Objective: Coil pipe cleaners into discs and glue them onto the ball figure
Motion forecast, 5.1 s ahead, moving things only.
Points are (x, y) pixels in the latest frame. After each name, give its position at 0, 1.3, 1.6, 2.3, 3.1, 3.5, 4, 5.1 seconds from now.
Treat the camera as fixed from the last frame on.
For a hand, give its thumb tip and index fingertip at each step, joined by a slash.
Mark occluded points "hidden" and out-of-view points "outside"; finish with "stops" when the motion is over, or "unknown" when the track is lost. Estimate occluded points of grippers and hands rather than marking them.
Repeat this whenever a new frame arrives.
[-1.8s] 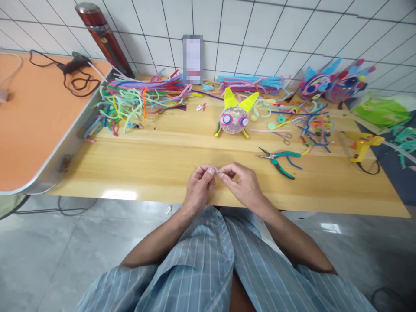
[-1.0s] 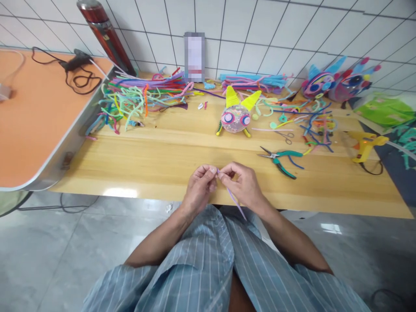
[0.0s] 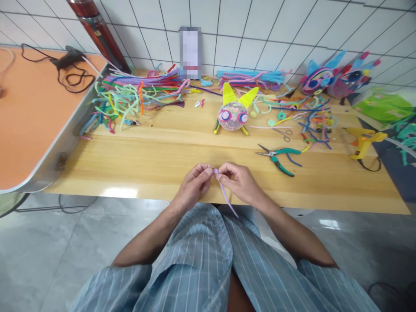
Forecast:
light purple pipe cleaner: (223, 190) (212, 190) (215, 196) (225, 195) (220, 185) (220, 185) (216, 179) (244, 197)
left hand: (214, 169)/(212, 174) (208, 182)/(201, 186) (201, 179)/(196, 183) (207, 177)/(203, 181) (217, 181)/(214, 186) (218, 183)/(214, 188) (214, 179)/(209, 184) (228, 171)/(219, 176)
right hand: (218, 176)/(220, 180) (209, 217)/(209, 207) (211, 174)/(221, 181) (250, 153)/(245, 152) (218, 186)/(221, 193) (222, 187)/(223, 191) (219, 181)/(220, 185) (227, 174)/(231, 181)

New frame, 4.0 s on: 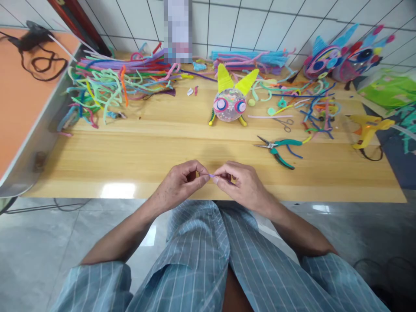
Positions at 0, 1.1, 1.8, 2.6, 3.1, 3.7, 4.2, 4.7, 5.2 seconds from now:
light purple pipe cleaner: (213, 176) (242, 196) (234, 195) (204, 183) (187, 192) (208, 203) (212, 205) (201, 201) (206, 196)
left hand: (210, 176)/(205, 181) (225, 169)/(215, 174) (216, 175)/(209, 178) (182, 159)/(189, 163) (178, 158)/(182, 165) (193, 173)/(191, 176) (201, 184)/(198, 183) (189, 168)/(195, 174) (199, 170)/(195, 174)
right hand: (215, 177)/(217, 182) (224, 171)/(228, 178) (218, 175)/(223, 180) (195, 164)/(201, 170) (186, 166)/(191, 173) (197, 179)/(203, 183) (206, 186)/(213, 190) (197, 178)/(204, 182) (199, 178)/(209, 182)

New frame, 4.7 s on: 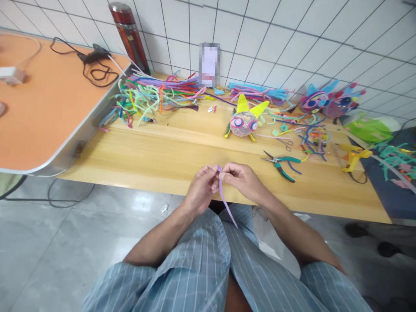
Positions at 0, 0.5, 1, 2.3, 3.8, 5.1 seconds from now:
light purple pipe cleaner: (222, 195) (227, 191) (231, 189) (222, 183) (243, 192) (231, 186)
left hand: (219, 165)/(217, 173) (225, 168)/(218, 173) (226, 167)/(222, 170) (223, 157)/(219, 167) stops
right hand: (219, 176)/(223, 181) (221, 177)/(227, 181) (225, 174)/(230, 179) (218, 165)/(223, 171) (223, 170)/(231, 175) (220, 169)/(226, 174)

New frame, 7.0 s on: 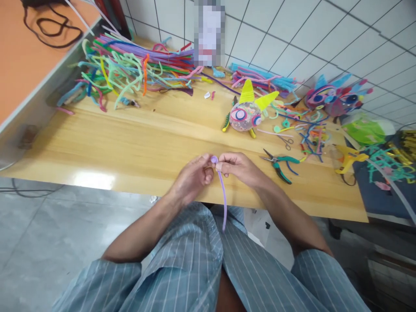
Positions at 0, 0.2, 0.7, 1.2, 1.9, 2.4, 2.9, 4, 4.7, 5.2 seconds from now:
light purple pipe cleaner: (224, 189) (226, 192) (221, 188) (222, 187) (235, 183) (219, 180) (237, 185) (252, 143) (244, 131) (248, 126)
ball figure with yellow ears: (245, 116) (245, 116) (245, 116) (245, 116) (245, 116) (245, 116) (245, 116) (247, 113) (244, 101) (246, 95)
left hand: (215, 154)/(215, 161) (220, 165)/(212, 165) (214, 150)/(215, 158) (219, 154)/(213, 160) (222, 155)/(216, 158) (225, 150)/(219, 157) (225, 159)/(217, 160) (245, 124)/(239, 127) (238, 111)/(233, 115) (242, 105)/(233, 110)
right hand: (213, 167)/(222, 172) (214, 170)/(222, 174) (212, 165)/(222, 171) (211, 163)/(221, 169) (217, 162)/(223, 165) (218, 158)/(224, 163) (220, 162)/(224, 165) (243, 126)/(255, 113) (244, 111)/(252, 100) (244, 104)/(254, 90)

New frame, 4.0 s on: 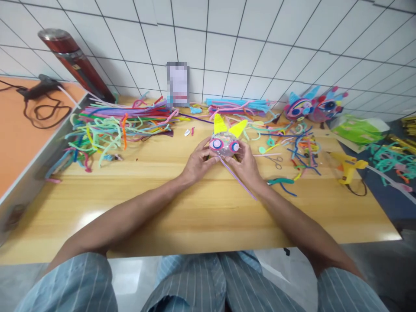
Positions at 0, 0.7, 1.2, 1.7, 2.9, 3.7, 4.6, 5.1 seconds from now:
light purple pipe cleaner: (235, 175) (227, 160) (228, 157) (227, 153) (215, 165) (213, 162) (209, 154) (207, 153)
ball figure with yellow ears: (225, 145) (222, 131) stops
left hand: (222, 158)/(219, 160) (217, 143)/(213, 146) (217, 140)/(212, 143) (215, 138)/(209, 141) (213, 165)/(210, 167) (213, 160)/(208, 162) (209, 155)/(207, 156) (208, 151)/(202, 155)
right hand: (223, 158)/(234, 141) (225, 139)/(230, 127) (221, 136)/(229, 120) unknown

